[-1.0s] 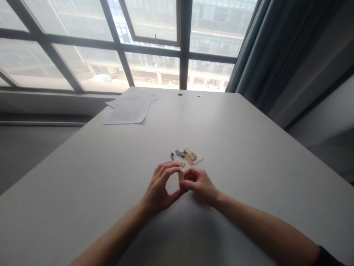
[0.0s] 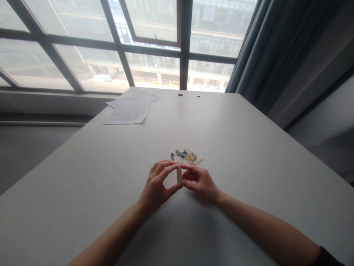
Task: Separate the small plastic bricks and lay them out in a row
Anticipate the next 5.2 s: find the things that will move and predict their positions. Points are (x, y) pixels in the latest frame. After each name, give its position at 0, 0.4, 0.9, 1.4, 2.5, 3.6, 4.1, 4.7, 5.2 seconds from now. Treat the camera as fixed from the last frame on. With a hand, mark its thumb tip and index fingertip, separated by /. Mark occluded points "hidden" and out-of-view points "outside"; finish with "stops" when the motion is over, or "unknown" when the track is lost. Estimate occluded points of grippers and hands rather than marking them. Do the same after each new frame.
wide tan studded plate: (179, 176) (179, 176) (161, 176) stops
narrow tan studded strip: hidden hidden hidden hidden hidden (188, 160) (188, 161) (183, 169) (175, 176)
left hand: (180, 181)/(180, 167) (179, 181)/(180, 168) (162, 185)/(161, 171) (158, 189)/(160, 172) (160, 186)/(162, 172) (160, 187)/(161, 174) (160, 187)/(161, 174) (175, 173)/(178, 167) (166, 181)/(165, 162)
right hand: (183, 184)/(178, 167) (182, 184)/(178, 167) (185, 178)/(184, 166) (185, 178)/(184, 167) (194, 164)/(186, 156) (188, 168)/(186, 158) (187, 170)/(185, 159) (190, 160)/(173, 168) (174, 187)/(172, 175)

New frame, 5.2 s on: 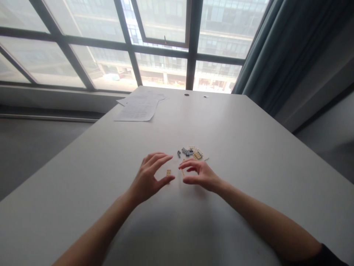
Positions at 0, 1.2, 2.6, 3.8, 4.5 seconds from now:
narrow tan studded strip: (183, 172) (171, 178) stops
narrow tan studded strip: hidden hidden (195, 161) (176, 178) (174, 176)
left hand: (173, 177)/(173, 159) (165, 183)/(168, 171) (164, 183)/(166, 167) (164, 183)/(167, 170) (164, 184)/(168, 171)
right hand: (182, 182)/(180, 171) (172, 185)/(172, 171) (196, 168)/(192, 158) (175, 188)/(175, 173) (172, 187)/(173, 170)

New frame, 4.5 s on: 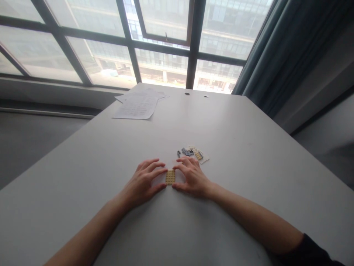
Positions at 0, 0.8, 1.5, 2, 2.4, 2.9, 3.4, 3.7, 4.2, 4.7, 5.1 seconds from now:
tan 2x4 brick: (199, 156) (199, 156) (199, 156) (199, 155) (206, 152) (201, 172) (204, 167) stops
left hand: (164, 184)/(168, 171) (161, 180)/(164, 170) (163, 183)/(166, 169) (163, 182)/(166, 169) (163, 182)/(166, 169) (163, 183)/(166, 170) (163, 183)/(166, 170) (163, 183)/(166, 170) (163, 183)/(166, 170) (163, 183)/(166, 170) (167, 192)/(172, 177)
right hand: (172, 188)/(173, 170) (191, 163)/(185, 163) (205, 158)/(201, 151) (200, 158)/(198, 152) (211, 150)/(199, 153) (202, 176)/(200, 169) (206, 170)/(202, 164) (207, 168)/(205, 161) (212, 164)/(209, 160) stops

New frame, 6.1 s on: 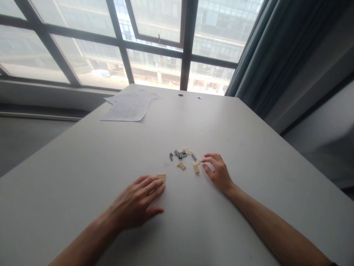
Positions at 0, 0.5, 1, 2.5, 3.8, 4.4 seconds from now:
tan 2x4 brick: (196, 169) (196, 169) (196, 169) (197, 168) (183, 173) (185, 174)
left hand: (163, 208)/(167, 190) (160, 199)/(163, 188) (157, 193)/(160, 185) (149, 182)/(152, 178) stops
right hand: (206, 165)/(202, 163) (206, 161)/(202, 160) (205, 161)/(201, 157) (199, 171)/(196, 163) (187, 177)/(181, 172) (186, 176)/(184, 175)

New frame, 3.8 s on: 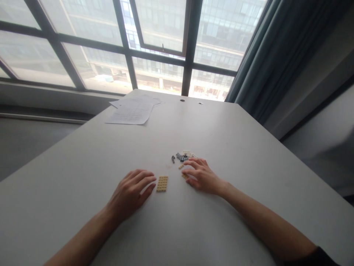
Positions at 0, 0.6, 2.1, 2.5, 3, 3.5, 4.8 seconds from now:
tan 2x4 brick: (185, 176) (187, 177) (194, 174) (199, 170) stops
small tan plate: (181, 167) (181, 167) (178, 167) (135, 169) (153, 182) (149, 185) (154, 183)
left hand: (153, 184)/(156, 182) (152, 185)/(156, 182) (177, 167)/(181, 167) (134, 171)/(137, 167) (155, 184)/(158, 180) (148, 188)/(151, 179) (155, 183)/(157, 180)
right hand: (188, 180)/(183, 175) (187, 179)/(185, 178) (195, 177)/(194, 172) (153, 187)/(156, 182) (167, 185)/(165, 177) (161, 191)/(159, 182) (200, 181)/(196, 174)

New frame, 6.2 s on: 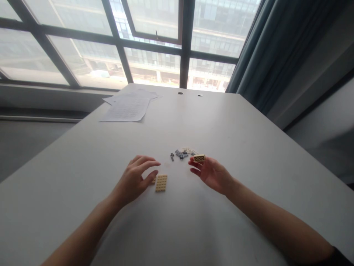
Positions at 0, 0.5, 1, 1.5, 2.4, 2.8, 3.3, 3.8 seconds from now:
tan 2x4 brick: (199, 158) (176, 178) stops
narrow gray brick: (194, 155) (194, 155) (194, 155) (198, 154) (182, 179) (182, 178) (180, 178) (177, 178)
left hand: (157, 171)/(159, 166) (156, 174)/(159, 168) (166, 178)/(168, 173) (172, 183)/(176, 177) (171, 182)/(175, 177) stops
right hand: (205, 157)/(195, 160) (177, 185)/(175, 172) (193, 157)/(189, 153) (198, 152)/(191, 153) (179, 186)/(179, 178) (185, 182)/(179, 175) (180, 184)/(180, 173) (179, 183)/(174, 173)

